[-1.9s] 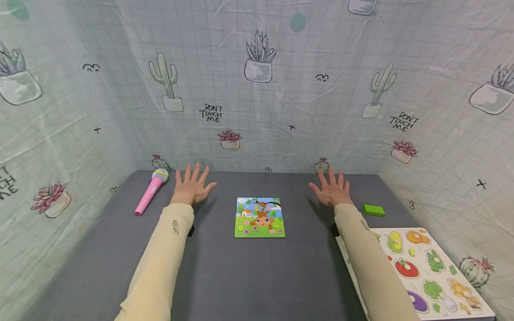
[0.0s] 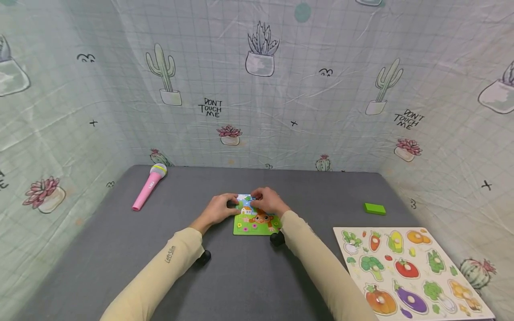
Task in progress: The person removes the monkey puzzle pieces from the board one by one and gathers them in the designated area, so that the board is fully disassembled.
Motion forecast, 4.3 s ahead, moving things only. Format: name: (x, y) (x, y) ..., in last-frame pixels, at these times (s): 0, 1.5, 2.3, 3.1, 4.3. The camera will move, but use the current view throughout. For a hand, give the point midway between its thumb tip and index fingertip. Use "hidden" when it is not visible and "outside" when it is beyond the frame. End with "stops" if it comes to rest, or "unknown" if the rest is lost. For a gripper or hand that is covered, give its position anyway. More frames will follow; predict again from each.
puzzle corner piece with sky and leaves: (245, 200) (283, 187) (290, 186) stops
right hand: (249, 199) (283, 187) (290, 187) (292, 191) (262, 197)

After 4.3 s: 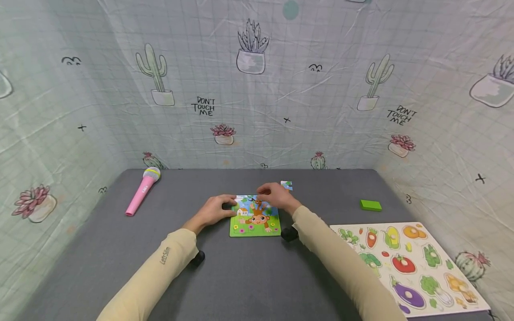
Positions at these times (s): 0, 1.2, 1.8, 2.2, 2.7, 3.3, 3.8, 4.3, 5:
puzzle edge piece with branch and monkey tail: (255, 201) (253, 199) (253, 199) (255, 200) (255, 199) (289, 185) (301, 185) stops
right hand: (256, 195) (244, 204) (245, 203) (250, 202) (252, 201) (290, 185) (304, 185) stops

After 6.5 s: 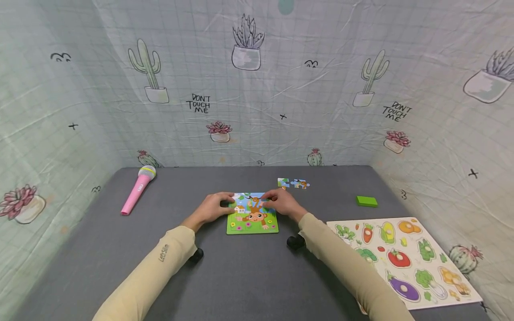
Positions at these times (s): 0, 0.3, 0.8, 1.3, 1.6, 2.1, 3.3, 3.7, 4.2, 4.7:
puzzle corner piece with branch: (265, 199) (265, 199) (265, 200) (264, 201) (265, 200) (264, 200) (271, 193) (301, 177) (320, 182) (319, 184)
right hand: (261, 203) (260, 205) (258, 206) (258, 207) (258, 206) (258, 206) (268, 194) (299, 178) (321, 182) (320, 185)

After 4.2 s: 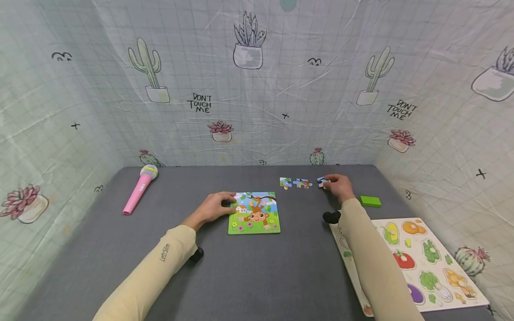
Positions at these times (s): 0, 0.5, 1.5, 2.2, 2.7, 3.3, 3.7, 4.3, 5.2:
right hand: (324, 182) (323, 185) (321, 187) (294, 175) (248, 203) (242, 211) stops

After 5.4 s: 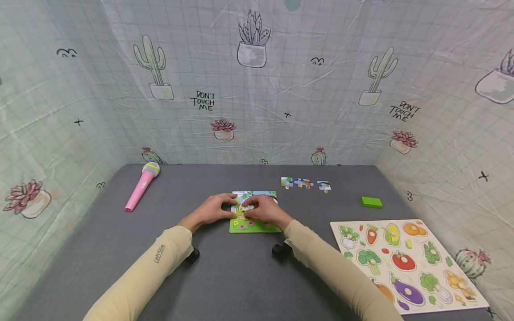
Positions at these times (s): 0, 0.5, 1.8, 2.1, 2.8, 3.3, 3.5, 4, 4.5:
puzzle edge piece with house: (243, 209) (244, 208) (292, 190) stops
right hand: (241, 211) (241, 211) (294, 191) (291, 193) (290, 196) (290, 196) (289, 195) (265, 201) (255, 206)

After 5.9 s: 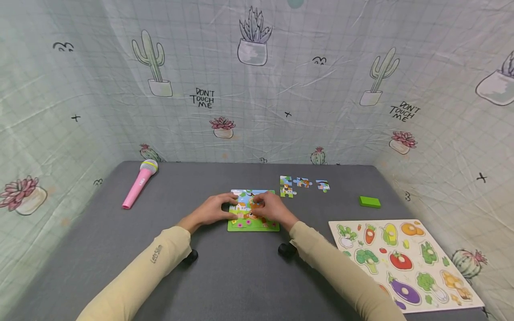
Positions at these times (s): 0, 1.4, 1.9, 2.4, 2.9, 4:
puzzle piece with monkey face: (251, 209) (254, 209) (254, 208) (256, 208) (256, 208) (304, 190)
right hand: (250, 209) (248, 210) (248, 209) (252, 204) (255, 203) (305, 190)

